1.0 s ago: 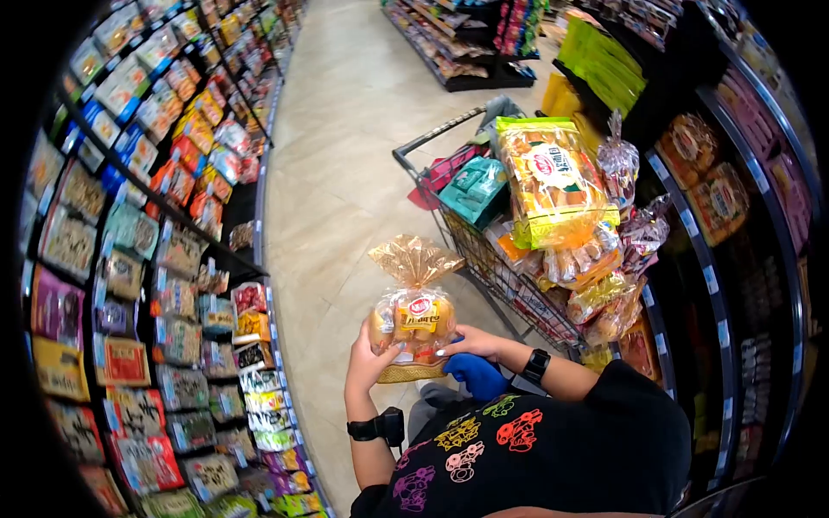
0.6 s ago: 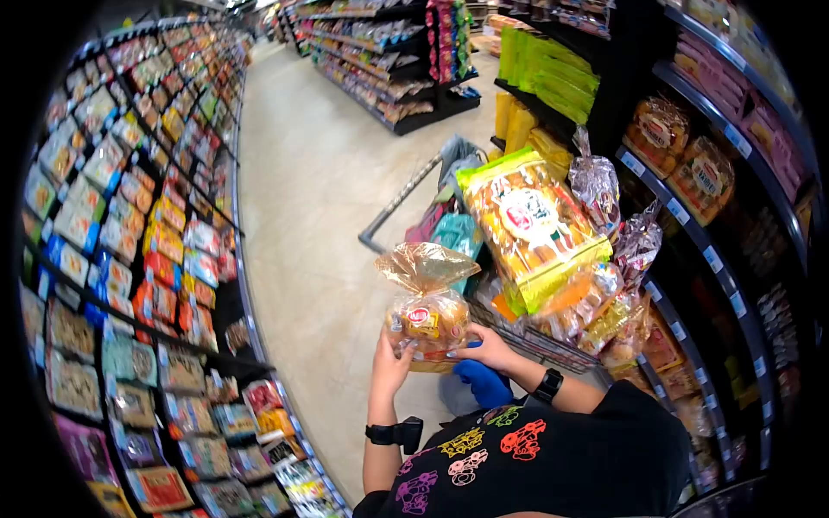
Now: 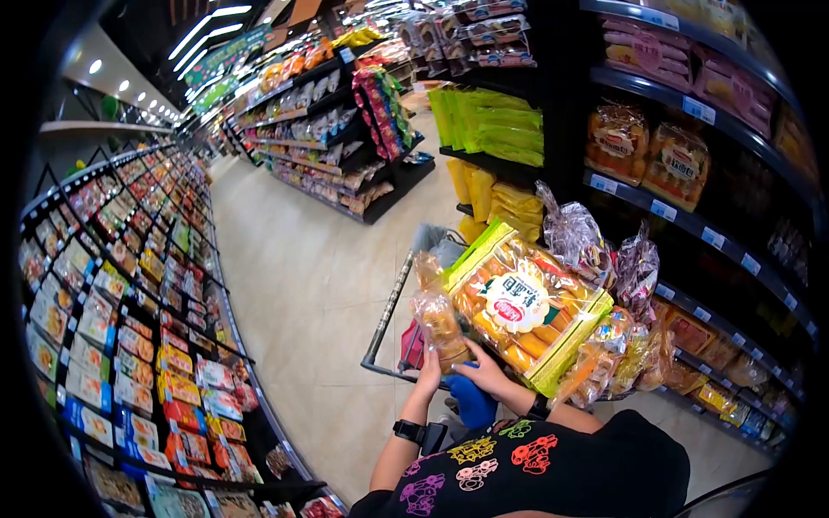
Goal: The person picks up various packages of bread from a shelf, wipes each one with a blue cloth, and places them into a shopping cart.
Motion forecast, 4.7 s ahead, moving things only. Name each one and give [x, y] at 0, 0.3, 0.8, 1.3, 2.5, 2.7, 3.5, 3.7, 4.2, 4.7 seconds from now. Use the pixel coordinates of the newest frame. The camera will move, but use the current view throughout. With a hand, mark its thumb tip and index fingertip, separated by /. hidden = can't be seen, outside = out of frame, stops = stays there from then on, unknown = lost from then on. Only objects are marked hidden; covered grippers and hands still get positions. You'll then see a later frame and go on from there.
small clear bread bag with gold top: [440, 326] [422, 325] [425, 326] [425, 332] [425, 332] [425, 332] hidden hidden hidden hidden
blue cloth: [471, 400] [460, 401] [456, 393] [473, 418] [595, 517] [668, 468] [765, 337] [762, 278] [722, 212] [716, 213]
left hand: [432, 348]/[431, 338] [405, 340]/[417, 336] [401, 348]/[409, 344] [427, 398]/[432, 396] [595, 507]/[591, 501] [674, 455]/[670, 453] [765, 330]/[764, 332] [752, 270]/[752, 272] [672, 180]/[663, 176] [665, 173]/[652, 163]
right hand: [454, 367]/[461, 337] [440, 373]/[442, 343] [444, 362]/[444, 341] [468, 386]/[460, 388] [603, 504]/[594, 486] [680, 456]/[671, 439] [766, 345]/[762, 327] [765, 283]/[761, 269] [725, 217]/[717, 201] [719, 222]/[713, 208]

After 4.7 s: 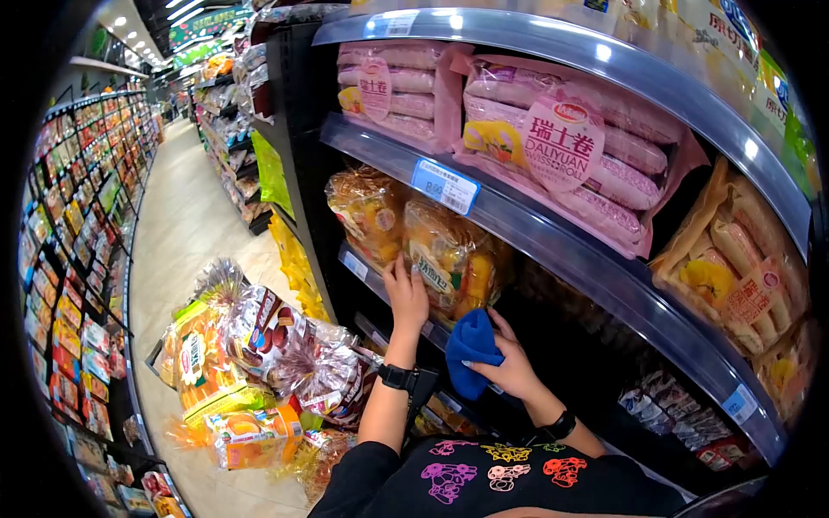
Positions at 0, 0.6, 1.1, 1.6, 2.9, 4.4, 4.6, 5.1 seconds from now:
blue cloth: [471, 351] [473, 363] [476, 382] [482, 387] [497, 460] outside outside outside
clear bread bag with lime-green base: [449, 260] [472, 276] [466, 294] [459, 294] [427, 374] outside outside outside
left hand: [414, 271]/[400, 255] [413, 289]/[419, 271] [403, 298]/[421, 277] [410, 282]/[426, 270] [397, 376]/[411, 363] outside outside outside
right hand: [469, 366]/[471, 341] [477, 376]/[478, 352] [489, 399]/[481, 375] [497, 403]/[488, 379] [511, 457]/[500, 445] outside outside outside

